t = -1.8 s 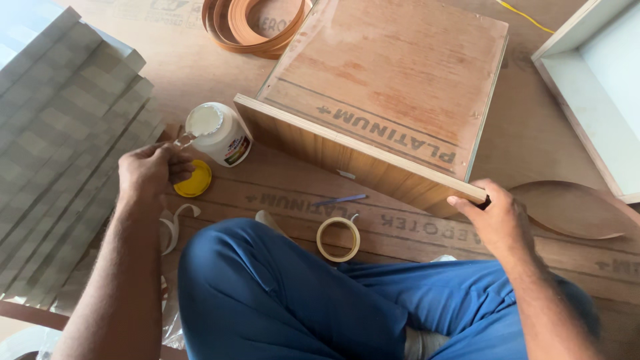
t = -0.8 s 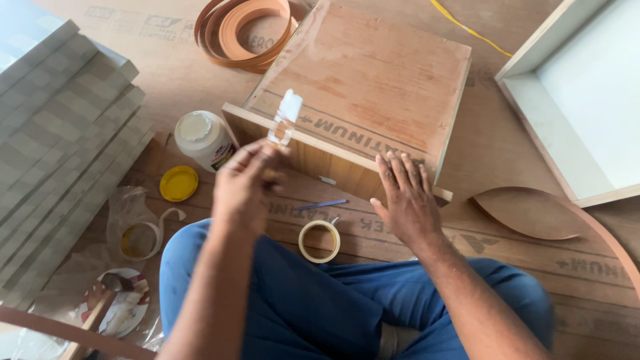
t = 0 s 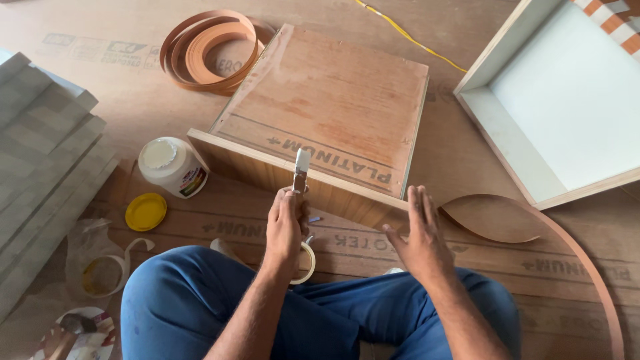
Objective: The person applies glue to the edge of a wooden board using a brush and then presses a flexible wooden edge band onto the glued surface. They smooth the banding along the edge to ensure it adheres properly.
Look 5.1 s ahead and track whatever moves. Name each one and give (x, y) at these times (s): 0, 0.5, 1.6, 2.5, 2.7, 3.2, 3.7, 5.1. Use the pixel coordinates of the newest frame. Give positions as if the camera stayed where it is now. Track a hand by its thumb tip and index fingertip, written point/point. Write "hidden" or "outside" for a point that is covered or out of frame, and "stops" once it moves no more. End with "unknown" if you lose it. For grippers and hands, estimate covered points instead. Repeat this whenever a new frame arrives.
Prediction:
small flat glue spreader: (300, 174) (283, 169) (285, 176) (286, 166) (298, 186) (296, 172) (322, 197) (323, 188)
left hand: (290, 194)/(304, 194) (287, 187)/(273, 179) (286, 191)/(278, 188) (284, 184)/(279, 183) (297, 202)/(290, 196) (291, 185)/(289, 182) (322, 214)/(310, 205) (324, 209)/(318, 204)
right hand: (385, 228)/(414, 187) (387, 224)/(417, 186) (392, 221)/(424, 186) (393, 219)/(424, 186) (394, 219)/(425, 186) (397, 218)/(428, 186) (400, 217)/(429, 185) (419, 211)/(445, 185)

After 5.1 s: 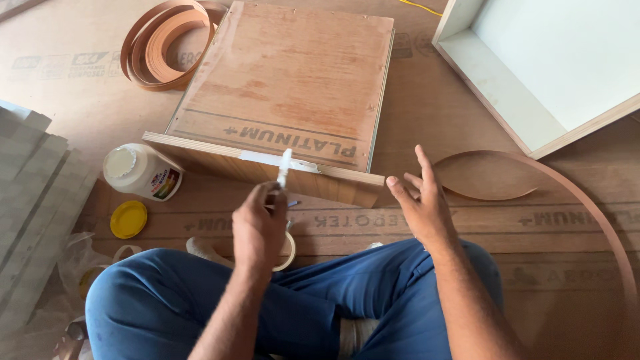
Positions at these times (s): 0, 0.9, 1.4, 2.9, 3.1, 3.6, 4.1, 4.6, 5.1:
small flat glue spreader: (283, 172) (326, 184) (356, 196) (364, 197) (368, 194) (329, 172) (326, 196) (306, 183) (329, 184)
left hand: (286, 194)/(283, 190) (318, 208)/(311, 199) (350, 215)/(343, 209) (369, 217)/(356, 210) (370, 213)/(356, 208) (324, 196)/(323, 192) (312, 210)/(324, 218) (298, 211)/(295, 192) (322, 208)/(320, 191)
right hand: (390, 180)/(419, 147) (399, 174)/(425, 144) (406, 170)/(430, 143) (423, 164)/(440, 144) (425, 163)/(441, 143) (427, 162)/(441, 142) (427, 162)/(440, 143) (425, 163)/(435, 145) (424, 162)/(433, 146)

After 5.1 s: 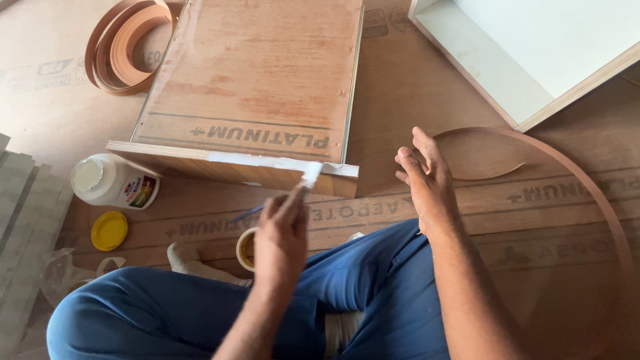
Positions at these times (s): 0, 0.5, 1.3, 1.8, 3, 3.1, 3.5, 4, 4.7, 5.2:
small flat glue spreader: (308, 180) (338, 191) (291, 177) (291, 174) (364, 183) (331, 170) (289, 193) (315, 191) (252, 168) (279, 191)
left hand: (302, 206)/(299, 188) (326, 217)/(315, 193) (285, 201)/(280, 179) (292, 197)/(285, 184) (352, 206)/(351, 189) (323, 198)/(321, 183) (278, 217)/(270, 198) (300, 220)/(295, 199) (257, 189)/(252, 172) (264, 214)/(255, 193)

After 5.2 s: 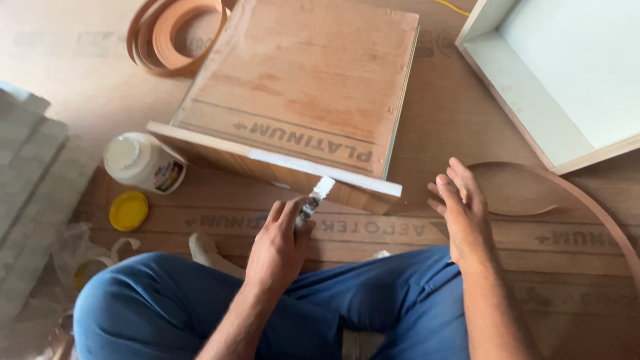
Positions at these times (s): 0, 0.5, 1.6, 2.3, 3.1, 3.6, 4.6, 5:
small flat glue spreader: (316, 197) (320, 186) (272, 161) (279, 170) (342, 188) (349, 179) (284, 170) (289, 178)
left hand: (298, 217)/(292, 196) (303, 211)/(302, 192) (265, 182)/(258, 165) (282, 198)/(275, 177) (354, 222)/(344, 200) (351, 211)/(340, 190) (299, 202)/(289, 182) (303, 206)/(296, 189)

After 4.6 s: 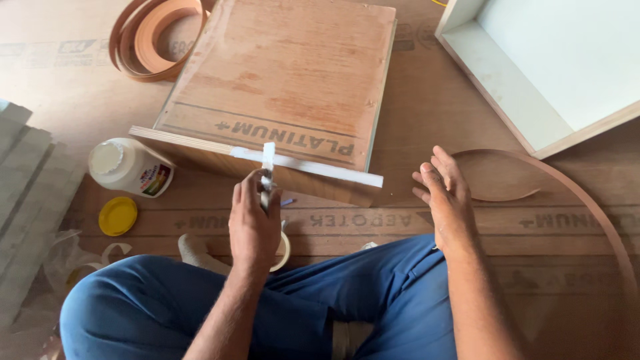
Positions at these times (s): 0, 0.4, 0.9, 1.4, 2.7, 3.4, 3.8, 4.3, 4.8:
small flat glue spreader: (267, 165) (272, 172) (267, 167) (263, 160) (358, 195) (101, 166) (97, 164) (68, 182) (68, 182)
left hand: (284, 196)/(273, 177) (288, 200)/(280, 184) (272, 191)/(264, 176) (259, 185)/(252, 169) (342, 221)/(340, 200) (90, 169)/(73, 164) (87, 171)/(73, 163) (72, 187)/(54, 169) outside/(347, 262)
right hand: (427, 166)/(436, 149) (426, 166)/(434, 149) (424, 167)/(433, 150) (423, 166)/(432, 150) (426, 170)/(436, 153) (422, 168)/(436, 154) (422, 165)/(436, 153) (450, 162)/(468, 146) (405, 237)/(369, 185)

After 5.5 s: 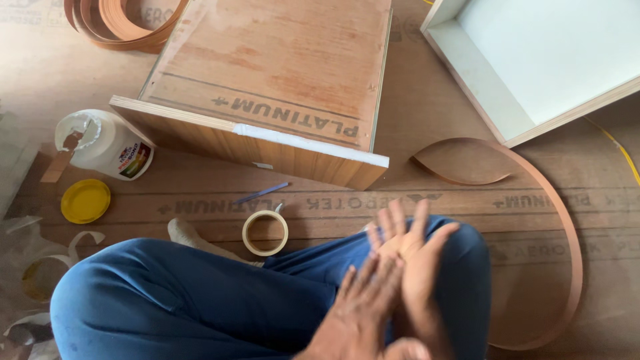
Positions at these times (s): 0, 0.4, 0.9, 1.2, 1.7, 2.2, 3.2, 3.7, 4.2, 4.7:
small flat glue spreader: (61, 158) (61, 158) (61, 158) (61, 158) (61, 158) (61, 158) (61, 158) (42, 130) (13, 143) (2, 169)
loose curled edge band strip: (544, 182) (544, 182) (551, 186) (558, 177) (553, 212) (533, 226) (451, 140) (452, 148) stops
upside-down plywood drawer with wood-grain front: (272, 70) (272, 70) (272, 70) (272, 70) (272, 70) (272, 70) (272, 70) (272, 70) (264, 73) (243, 75)
left hand: (421, 334)/(391, 254) (392, 326)/(386, 281) (351, 268)/(341, 275) (363, 261)/(361, 247) (360, 223)/(353, 201) (333, 185)/(339, 157) (65, 157)/(44, 162) (52, 127)/(42, 132) (4, 150)/(13, 156) outside/(11, 178)
right hand: (452, 237)/(414, 203) (511, 206)/(506, 176) (417, 170)/(425, 164) (470, 161)/(471, 160) (470, 207)/(475, 201) (437, 199)/(452, 184) (476, 166)/(484, 136) (374, 190)/(385, 182) (357, 185)/(384, 192) (315, 177)/(333, 172)

